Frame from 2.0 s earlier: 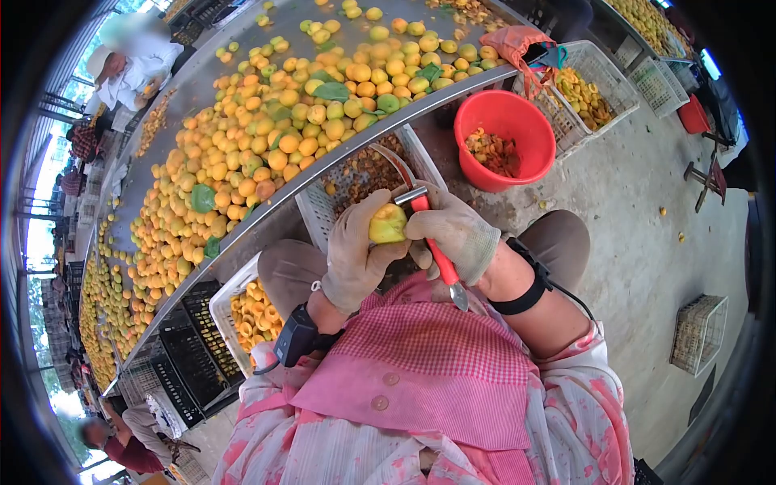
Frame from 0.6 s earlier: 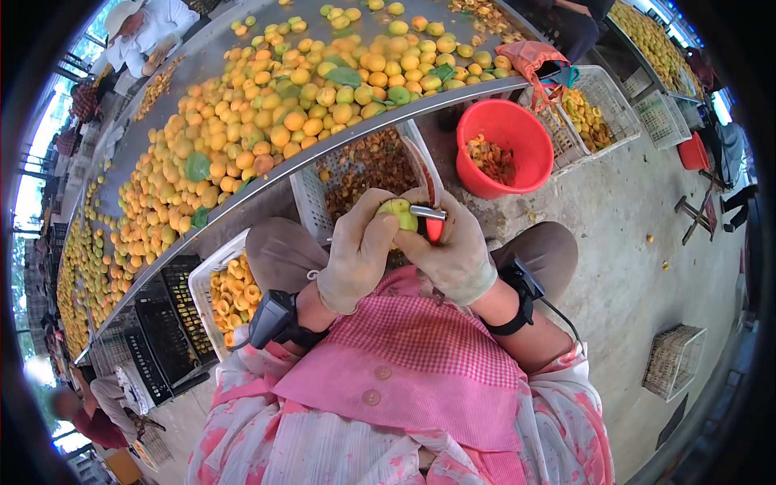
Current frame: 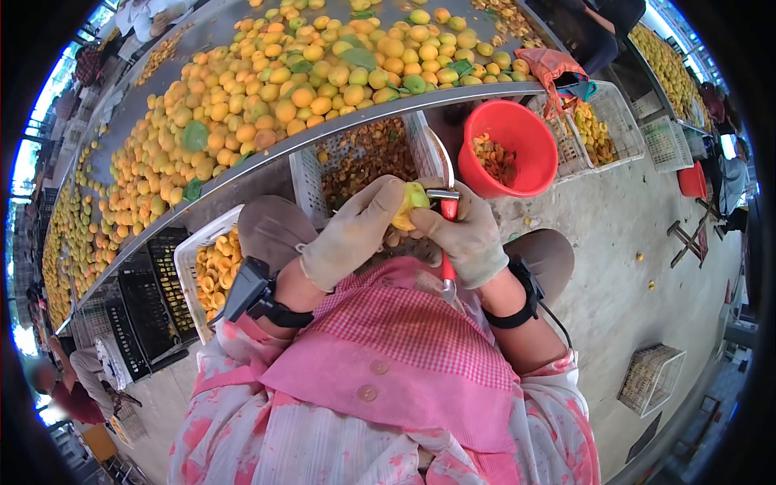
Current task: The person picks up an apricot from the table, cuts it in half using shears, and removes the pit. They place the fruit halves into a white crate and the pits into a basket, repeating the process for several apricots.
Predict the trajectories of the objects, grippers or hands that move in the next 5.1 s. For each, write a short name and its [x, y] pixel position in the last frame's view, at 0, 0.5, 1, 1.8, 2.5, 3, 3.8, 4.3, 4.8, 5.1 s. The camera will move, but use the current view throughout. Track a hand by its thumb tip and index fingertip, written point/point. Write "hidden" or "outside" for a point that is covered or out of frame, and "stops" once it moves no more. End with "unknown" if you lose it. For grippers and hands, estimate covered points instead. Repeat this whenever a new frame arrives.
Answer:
yellow-green apricot: [410, 204] [383, 175] [386, 178] [389, 181] [391, 183] [389, 182] [399, 194] [403, 192] [401, 202] [398, 216]
red-handled curved knife with peeler: [449, 221] [428, 211] [422, 215] [429, 211] [429, 212] [423, 216] [424, 218] [425, 217] [423, 226] [423, 240]
left hand: [398, 183]/[411, 203] [374, 174]/[396, 164] [376, 183]/[391, 163] [387, 203]/[396, 172] [386, 194]/[403, 169] [378, 195]/[402, 168] [404, 215]/[395, 171] [401, 201]/[405, 186] [397, 213]/[395, 201] [403, 226]/[403, 213]
right hand: [414, 206]/[411, 187] [415, 222]/[424, 166] [410, 231]/[423, 168] [416, 222]/[424, 172] [412, 228]/[431, 168] [407, 233]/[427, 166] [403, 228]/[434, 167] [409, 220]/[434, 161] [396, 231]/[409, 168] [395, 255]/[389, 191]

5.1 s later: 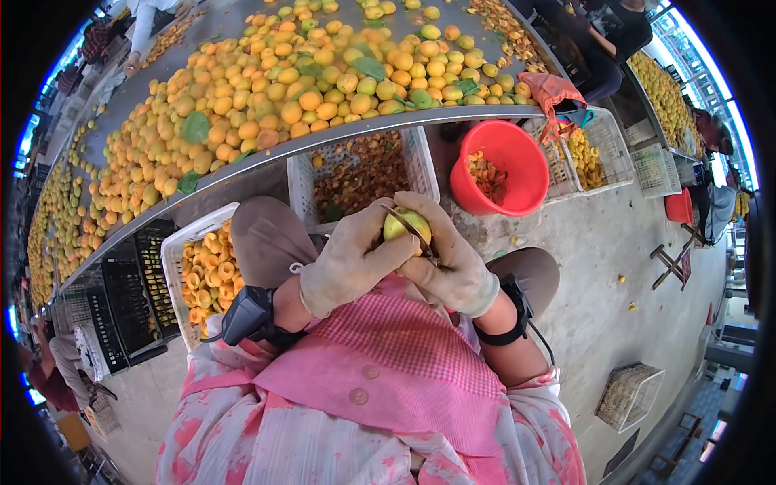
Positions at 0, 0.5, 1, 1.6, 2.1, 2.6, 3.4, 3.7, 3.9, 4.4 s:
yellow-green apricot: [406, 229] [401, 254] [387, 210] [403, 219] [390, 222] [380, 228] [335, 207] [323, 194] [324, 190] [337, 187]
red-handled curved knife with peeler: [429, 253] [424, 274] [427, 266] [435, 261] [422, 265] [411, 265] [363, 244] [349, 233] [355, 238] [370, 238]
left hand: [411, 239]/[410, 226] [394, 265]/[406, 249] [389, 221]/[400, 202] [402, 249]/[411, 185] [405, 254]/[392, 184] [397, 260]/[388, 194] [355, 226]/[334, 177] [341, 213]/[328, 173] [329, 207]/[329, 171] [329, 196]/[338, 172]
right hand: [403, 267]/[398, 204] [406, 290]/[385, 223] [405, 238]/[396, 184] [421, 211]/[402, 195] [402, 214]/[392, 224] [390, 214]/[375, 223] [338, 201]/[333, 210] [325, 185]/[323, 202] [335, 180]/[332, 201] [345, 184]/[342, 201]

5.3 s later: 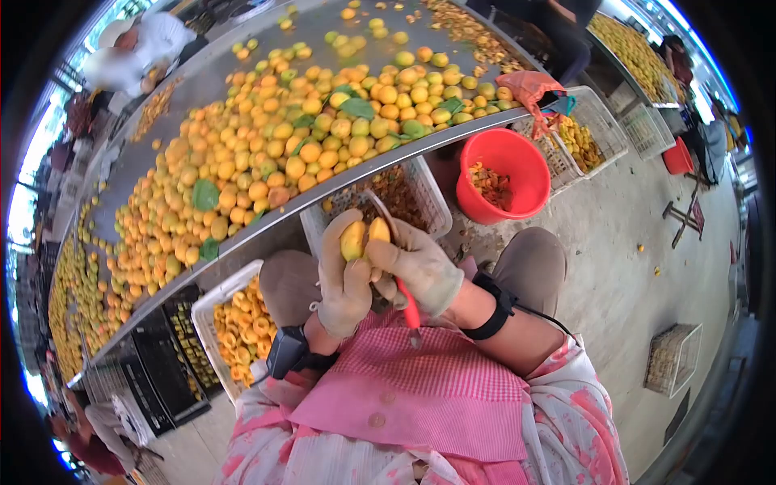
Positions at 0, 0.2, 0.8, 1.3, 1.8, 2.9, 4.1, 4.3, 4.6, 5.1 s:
yellow-green apricot: [364, 238] [361, 241] [364, 230] [369, 221] [314, 258] [252, 308] [405, 235] [401, 232] [386, 242] [374, 231]
red-handled curved knife with peeler: [401, 278] [398, 269] [400, 261] [417, 264] [412, 266] [287, 304] [435, 238] [438, 236] [426, 247] [426, 255]
left hand: [358, 258]/[348, 221] [369, 270]/[355, 221] [342, 229]/[360, 224] [339, 207]/[370, 200] [293, 258]/[309, 236] [270, 326]/[249, 288] [396, 236]/[400, 216] [389, 238]/[393, 211] [375, 246]/[377, 216] [356, 225]/[372, 205]
right hand: [370, 248]/[367, 255] [368, 255]/[365, 251] [359, 250]/[368, 237] [387, 234]/[393, 228] [378, 227]/[378, 219] [251, 318]/[258, 290] [416, 233]/[415, 231] [410, 231]/[413, 230] [397, 236]/[396, 233] [392, 223]/[385, 226]

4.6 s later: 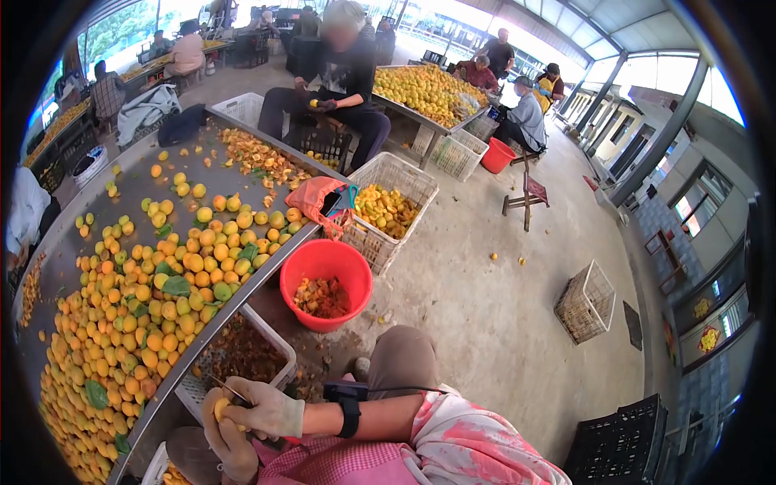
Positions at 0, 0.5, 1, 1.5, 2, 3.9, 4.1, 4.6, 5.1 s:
yellow-green apricot: [224, 412] [212, 408] [220, 412] [221, 426] [225, 438] hidden hidden hidden hidden
red-handled curved knife with peeler: [251, 406] [254, 411] [261, 407] [257, 433] [258, 442] [260, 409] [258, 383] [254, 359] [237, 361]
left hand: [219, 418]/[212, 392] [198, 408]/[203, 386] [236, 418]/[215, 398] [234, 433]/[215, 420] [234, 445]/[216, 434] [154, 445]/[141, 432] [161, 410]/[150, 395] [237, 420]/[245, 411] [250, 415]/[257, 400]
right hand: [224, 409]/[227, 404] [216, 400]/[218, 401] [228, 384]/[223, 381] [221, 409]/[211, 403] [215, 421]/[210, 419] [237, 400]/[228, 394] [238, 365]/[226, 359] [239, 335]/[229, 309] [215, 372]/[204, 347]

